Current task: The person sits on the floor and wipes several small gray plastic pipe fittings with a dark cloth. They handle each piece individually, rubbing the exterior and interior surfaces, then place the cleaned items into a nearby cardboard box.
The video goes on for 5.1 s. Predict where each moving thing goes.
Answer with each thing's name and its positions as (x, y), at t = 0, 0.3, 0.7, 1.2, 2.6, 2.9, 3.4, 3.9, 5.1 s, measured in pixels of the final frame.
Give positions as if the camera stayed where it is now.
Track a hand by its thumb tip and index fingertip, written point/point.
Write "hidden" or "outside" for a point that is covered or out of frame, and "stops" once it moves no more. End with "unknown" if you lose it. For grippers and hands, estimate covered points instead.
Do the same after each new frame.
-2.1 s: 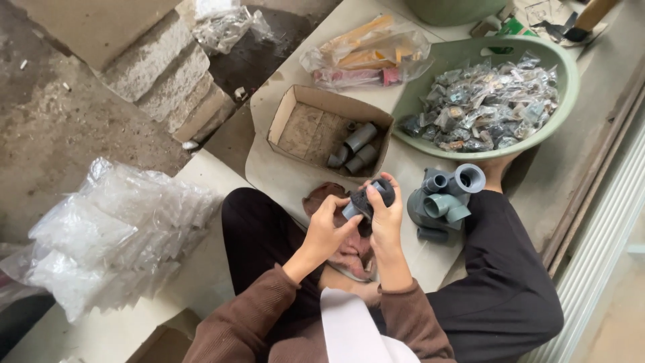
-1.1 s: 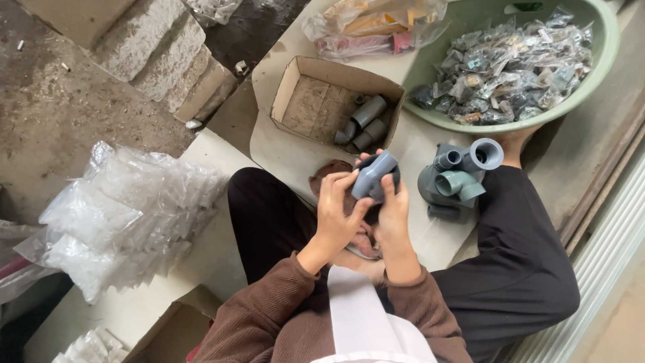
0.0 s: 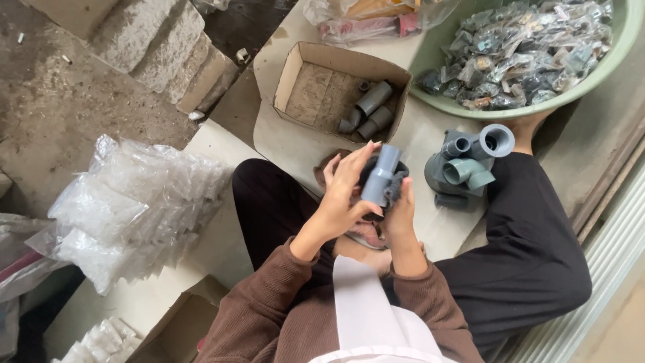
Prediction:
blue-gray pipe reducer: (381, 175) (374, 178) (370, 183) (356, 191) (345, 177) (350, 174) (350, 176) (345, 169) (347, 170)
dark cloth: (396, 185) (391, 189) (386, 197) (367, 208) (369, 184) (361, 202) (371, 181) (360, 186) (413, 180)
left hand: (384, 219)/(370, 143) (389, 223)/(369, 148) (368, 227)/(369, 143) (368, 169)/(397, 149) (334, 150)/(334, 134) (342, 141)/(346, 131) (351, 142)/(348, 112) (343, 136)/(339, 120) (360, 179)/(351, 153)
right hand: (408, 177)/(396, 164) (393, 182)/(384, 181) (353, 214)/(370, 173) (363, 202)/(356, 183) (355, 178)/(356, 166) (353, 180)/(349, 173) (358, 178)/(362, 162) (362, 178)/(348, 171) (428, 190)/(434, 150)

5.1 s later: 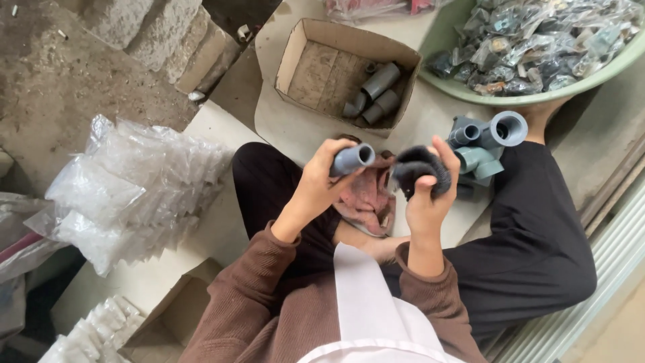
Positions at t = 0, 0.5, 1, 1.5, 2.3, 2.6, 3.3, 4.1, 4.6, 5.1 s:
blue-gray pipe reducer: (351, 159) (351, 170) (351, 172) (350, 170) (353, 176) (353, 180) (353, 180) (345, 160) stops
dark cloth: (419, 172) (396, 181) (386, 182) (400, 180) (387, 182) (393, 186) (390, 189) (380, 178) (382, 178) (406, 176)
left hand: (364, 169)/(356, 142) (354, 181)/(354, 155) (351, 182)/(352, 158) (353, 182)/(349, 157) (358, 188)/(349, 164) (356, 192)/(352, 168) (352, 188)/(347, 165) (356, 194)/(348, 135) (338, 163)/(329, 133) (347, 164)/(336, 146)
right hand: (435, 184)/(443, 141) (382, 188)/(389, 157) (366, 183)/(376, 162) (410, 169)/(406, 147) (362, 183)/(371, 173) (371, 188)/(390, 173) (376, 179)/(380, 172) (375, 171)/(397, 158) (373, 175)/(391, 160) (425, 162)/(427, 149)

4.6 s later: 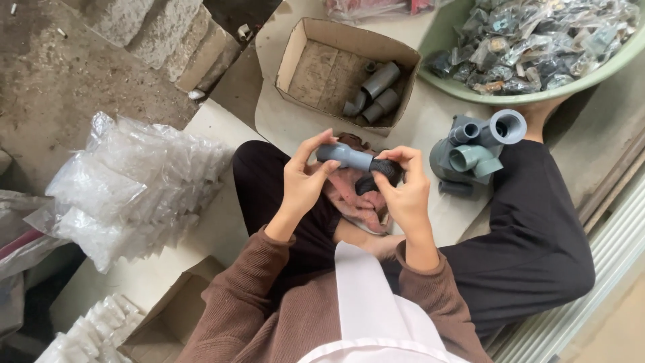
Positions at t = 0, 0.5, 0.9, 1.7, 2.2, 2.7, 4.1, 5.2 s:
blue-gray pipe reducer: (345, 156) (349, 155) (352, 177) (366, 146) (358, 161) (341, 155) (328, 161) (332, 163)
dark cloth: (382, 174) (406, 172) (371, 174) (369, 170) (377, 165) (362, 181) (399, 165) (411, 173)
pinkish-brown rag: (356, 188) (356, 188) (356, 188) (356, 188) (356, 188) (356, 188) (356, 188) (356, 126)
left hand: (339, 159)/(330, 129) (348, 161)/(336, 143) (360, 168)/(352, 164) (336, 146)/(346, 143) (352, 168)/(357, 144) (320, 142)/(349, 140) (319, 145)/(336, 148) (326, 145)/(337, 139)
right hand: (373, 171)/(391, 156) (425, 158)/(427, 145) (383, 152)/(368, 165) (372, 170)/(376, 145) (375, 174)/(374, 155) (361, 187)/(365, 159) (404, 172)/(408, 152) (388, 174)/(390, 172)

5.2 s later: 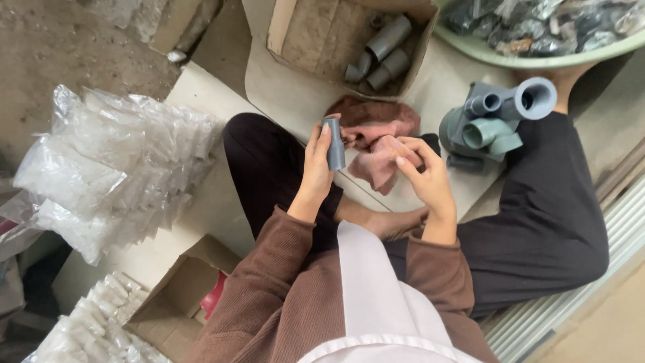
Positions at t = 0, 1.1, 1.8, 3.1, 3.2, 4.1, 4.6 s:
blue-gray pipe reducer: (334, 143) (348, 137) (353, 149) (350, 150) (352, 152) (350, 140) (360, 150)
pinkish-brown rag: (375, 144) (372, 148) (374, 150) (374, 152) (373, 150) (369, 151) (375, 161)
left hand: (327, 124)/(338, 115) (333, 118)/(342, 97) (344, 129)/(361, 114) (326, 143)/(347, 109) (329, 160)/(352, 111) (337, 147)/(363, 116) (337, 122)/(343, 106)
right hand: (396, 156)/(398, 152) (373, 162)/(366, 145) (360, 163)/(354, 154) (358, 165)/(357, 157) (357, 165)/(359, 152) (351, 164)/(349, 157) (374, 160)/(375, 139)

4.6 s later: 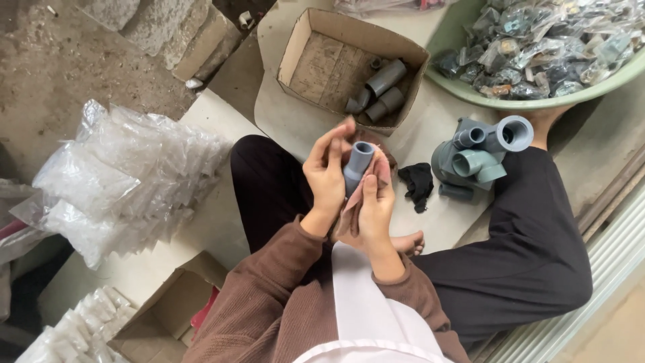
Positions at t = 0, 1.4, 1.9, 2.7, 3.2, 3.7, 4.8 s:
blue-gray pipe reducer: (357, 167) (347, 163) (361, 168) (351, 183) (356, 178) (355, 172) (483, 166)
pinkish-brown rag: (371, 177) (368, 171) (368, 210) (377, 175) (378, 182) (372, 171) (360, 162)
left hand: (338, 140)/(344, 126) (329, 132)/(343, 125) (359, 163)/(350, 114) (330, 151)/(338, 128) (347, 178)/(346, 148) (341, 160)/(340, 137) (458, 162)/(459, 147)
right hand: (370, 178)/(371, 159) (367, 176)/(370, 167) (366, 180)/(360, 175) (370, 186)/(376, 192) (389, 166)/(388, 172) (375, 177)/(382, 159) (495, 171)/(510, 168)

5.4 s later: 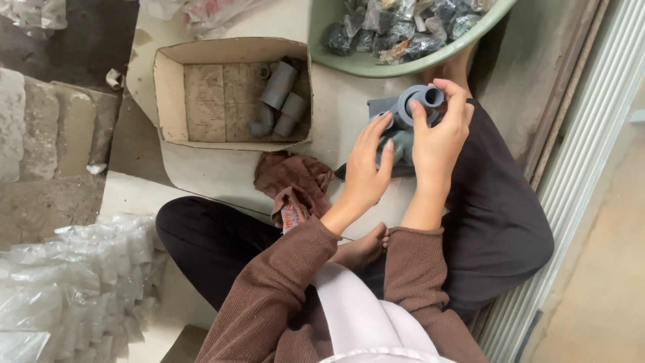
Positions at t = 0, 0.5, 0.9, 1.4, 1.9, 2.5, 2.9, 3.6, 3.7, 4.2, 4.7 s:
dark cloth: (342, 171) (342, 171) (342, 171) (342, 171) (342, 171) (342, 171) (341, 167) (288, 213) (280, 217) (274, 225) (262, 232)
small gray pipe elbow: (263, 124) (263, 124) (263, 124) (263, 124) (265, 118) (231, 117) (280, 190) (271, 197) (269, 197) (261, 199) (253, 209)
left hand: (387, 143)/(390, 114) (250, 197)/(254, 160) (211, 205)/(250, 172) (263, 134)/(247, 106) (267, 137)/(254, 128) (237, 134)/(216, 114) (266, 204)/(261, 184) (271, 219)/(257, 202) (264, 220)/(257, 204) (264, 224)/(249, 208) (262, 235)/(237, 219)
right hand: (415, 104)/(440, 84) (303, 191)/(269, 180) (244, 224)/(237, 186) (322, 160)/(322, 147) (329, 152)/(329, 141) (359, 162)/(357, 158) (343, 176)/(355, 162) (281, 221)/(287, 209) (271, 227)/(274, 219) (270, 226)/(269, 224) (258, 238)/(255, 237)

